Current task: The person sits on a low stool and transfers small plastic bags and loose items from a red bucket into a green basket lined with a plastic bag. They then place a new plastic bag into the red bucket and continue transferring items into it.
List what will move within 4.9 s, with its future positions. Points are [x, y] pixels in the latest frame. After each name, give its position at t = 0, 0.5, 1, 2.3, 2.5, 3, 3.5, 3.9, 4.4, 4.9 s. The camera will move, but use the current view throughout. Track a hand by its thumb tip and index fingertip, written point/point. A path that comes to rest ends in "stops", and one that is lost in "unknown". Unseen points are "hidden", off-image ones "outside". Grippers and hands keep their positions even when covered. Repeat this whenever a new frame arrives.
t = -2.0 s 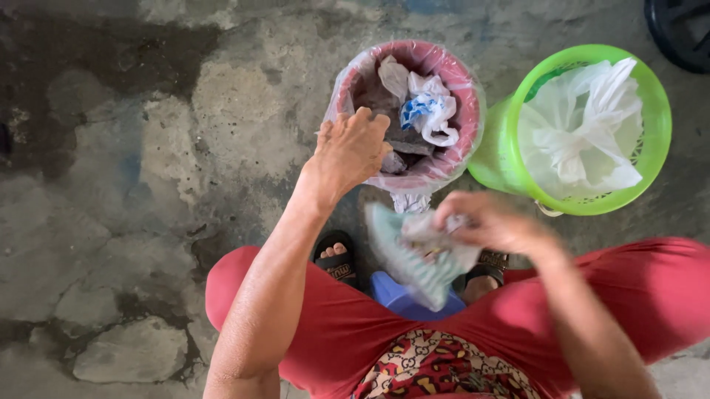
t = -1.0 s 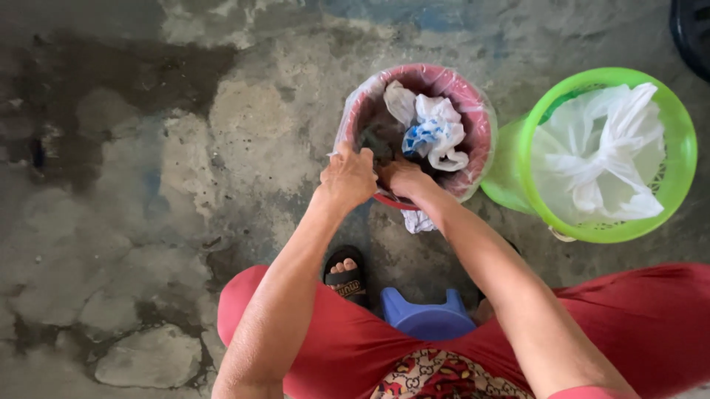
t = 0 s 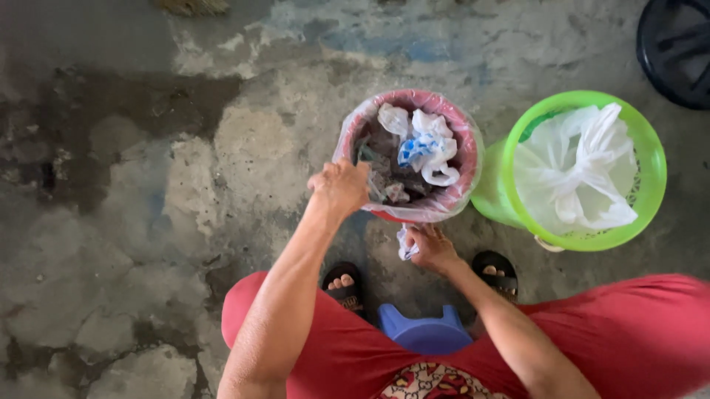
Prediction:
crumpled white paper: [407, 242] [405, 169] [388, 181] [434, 194] stops
translucent plastic bin liner: [408, 155] [408, 155] [408, 155] [408, 155] [408, 155] [407, 159] [413, 161] [406, 161] [432, 172] [440, 164]
left hand: [363, 187]/[356, 178] [360, 176]/[357, 168] [361, 177]/[359, 170] [352, 158]/[332, 144] [354, 150]/[334, 147] [329, 166]/[329, 162] [351, 174]/[334, 184] [332, 132]/[325, 134] [369, 139]/[368, 136] [399, 100]/[397, 104]
right hand: [412, 254]/[410, 246] [418, 197]/[414, 171] [391, 189]/[396, 165] [494, 204]/[487, 204] [469, 216]/[461, 217] [475, 193]/[475, 196] [471, 170]/[482, 166] [480, 177]/[476, 168] [541, 142]/[535, 143] [532, 125]/[543, 127]

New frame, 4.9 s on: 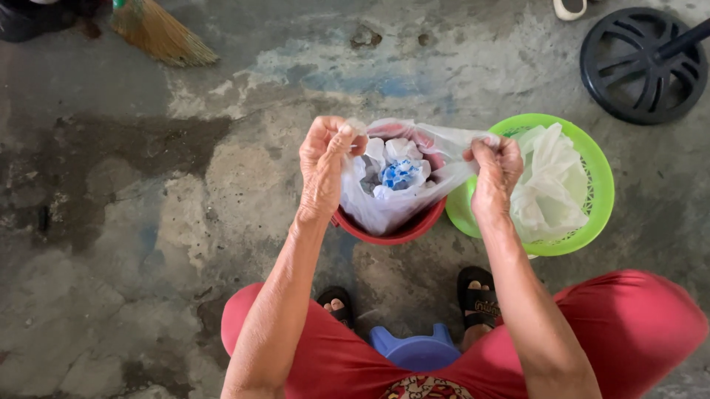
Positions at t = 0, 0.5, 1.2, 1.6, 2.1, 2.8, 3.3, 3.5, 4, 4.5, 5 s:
translucent plastic bin liner: [397, 180] [398, 179] [377, 183] [396, 182] [411, 183] [411, 187] [418, 188] [418, 194] [411, 193] [393, 184] [387, 191]
left hand: [350, 124]/[349, 129] [351, 122]/[348, 125] [340, 136]/[339, 135] [353, 167]/[361, 145] [379, 157]/[379, 151] [401, 167]/[402, 163] [413, 150]/[414, 150] [405, 148]/[404, 151] [389, 160]/[383, 155] [389, 233]/[389, 222] [406, 229]/[398, 222]
right hand: [475, 142]/[484, 143] [463, 152]/[474, 151] [366, 202]/[363, 196] [428, 147]/[445, 141] [458, 154]/[469, 150] [443, 208]/[463, 170] [450, 222]/[453, 181] [451, 227]/[450, 186] [431, 245]/[449, 188] [446, 221]/[438, 226] [437, 206]/[430, 203]

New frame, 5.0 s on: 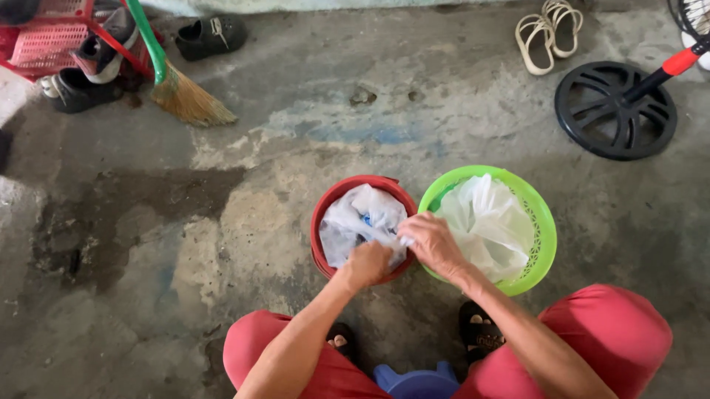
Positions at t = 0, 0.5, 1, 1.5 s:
translucent plastic bin liner: [363, 227] [372, 223] [372, 239] [373, 226]
left hand: [388, 265]/[380, 259] [335, 193]/[324, 197] [376, 199]/[365, 201] [382, 225]/[372, 182]
right hand: [404, 238]/[398, 236] [410, 182]/[416, 182] [358, 209]/[370, 178] [368, 190]/[376, 178]

